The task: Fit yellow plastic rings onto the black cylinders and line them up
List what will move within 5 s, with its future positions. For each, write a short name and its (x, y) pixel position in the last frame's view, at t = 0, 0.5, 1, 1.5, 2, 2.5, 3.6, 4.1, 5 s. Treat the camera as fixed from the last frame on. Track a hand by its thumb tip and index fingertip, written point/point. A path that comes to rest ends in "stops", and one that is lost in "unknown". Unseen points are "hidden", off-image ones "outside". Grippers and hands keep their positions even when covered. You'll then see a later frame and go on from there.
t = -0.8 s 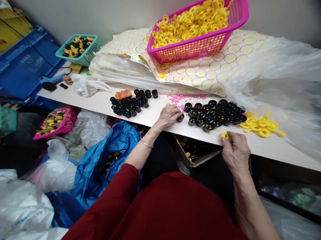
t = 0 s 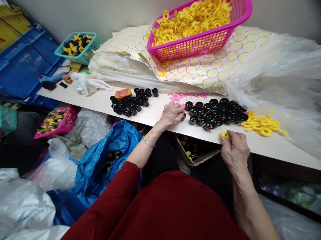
black plastic cylinder: (183, 117) (182, 117) (182, 116) (177, 120) (171, 122) (174, 122) (176, 136) (197, 172) hidden
yellow plastic ring: (225, 135) (224, 134) (227, 134) (182, 121) (173, 120) (176, 121) (180, 136) (203, 177) (216, 180)
left hand: (183, 112)/(182, 117) (184, 112)/(184, 114) (184, 118)/(182, 107) (177, 125)/(177, 119) (172, 125)/(175, 121) (174, 118)/(176, 119) (184, 145)/(183, 133) (208, 188)/(209, 172) (224, 192)/(222, 179)
right hand: (222, 136)/(223, 131) (222, 136)/(223, 131) (225, 137)/(227, 130) (181, 124)/(180, 119) (173, 122)/(173, 123) (172, 121)/(172, 122) (177, 130)/(180, 132) (203, 172)/(201, 169) (219, 183)/(213, 173)

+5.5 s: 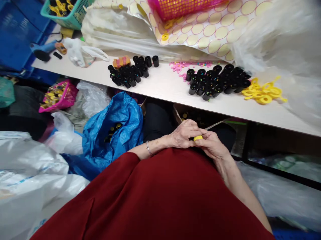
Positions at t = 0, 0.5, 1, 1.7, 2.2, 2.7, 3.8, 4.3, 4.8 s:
yellow plastic ring: (198, 138) (191, 132) (187, 117) hidden hidden hidden hidden hidden hidden
black plastic cylinder: (155, 61) (155, 61) (155, 61) (155, 58) (173, 86) (174, 88) (174, 88) (174, 88) (175, 90)
left hand: (203, 144)/(201, 139) (196, 140)/(195, 131) (161, 85)/(163, 81) (157, 61)/(156, 60) (172, 89)/(174, 83) (174, 75)/(177, 75) (181, 85)/(178, 93) (173, 96)/(174, 102) (177, 93)/(177, 89)
right hand: (194, 142)/(193, 133) (188, 132)/(184, 126) (186, 117)/(187, 118) (189, 118)/(188, 115) (261, 100)/(262, 98) (241, 98)/(242, 99) (194, 99)/(194, 94) (174, 100)/(171, 99) (176, 86)/(176, 90)

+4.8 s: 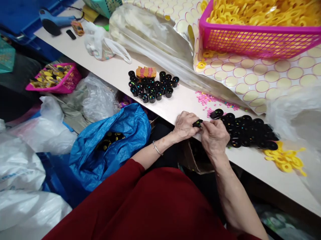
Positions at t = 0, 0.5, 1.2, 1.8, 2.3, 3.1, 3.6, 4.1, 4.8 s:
yellow plastic ring: hidden hidden hidden hidden hidden (209, 152) (207, 148) (194, 138) (200, 123)
left hand: (199, 128)/(199, 122) (198, 127)/(197, 124) (200, 127)/(198, 121) (201, 117)/(201, 118) (201, 118)/(198, 117) (212, 162)/(204, 150) (201, 150)/(200, 143) (191, 137)/(191, 137) (197, 127)/(199, 122)
right hand: (203, 123)/(200, 125) (202, 124)/(200, 129) (274, 152)/(278, 150) (308, 165)/(303, 163) outside/(302, 152) (210, 154)/(215, 157) (206, 147)/(203, 145) (195, 141)/(196, 132) (198, 125)/(199, 124)

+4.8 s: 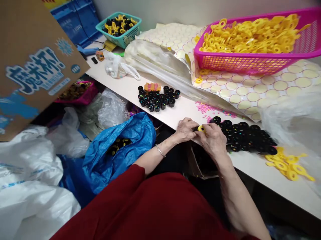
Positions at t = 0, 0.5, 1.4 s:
left hand: (198, 133)/(200, 128) (198, 127)/(201, 125) (204, 128)/(205, 128)
right hand: (199, 130)/(200, 129) (198, 130)/(198, 129) (205, 130)/(202, 128)

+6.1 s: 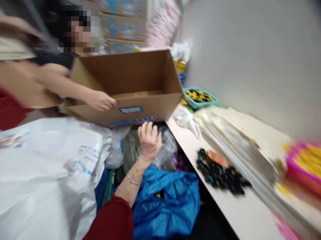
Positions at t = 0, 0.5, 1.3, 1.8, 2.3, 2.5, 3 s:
left hand: (159, 133)/(156, 126) outside outside outside outside outside outside

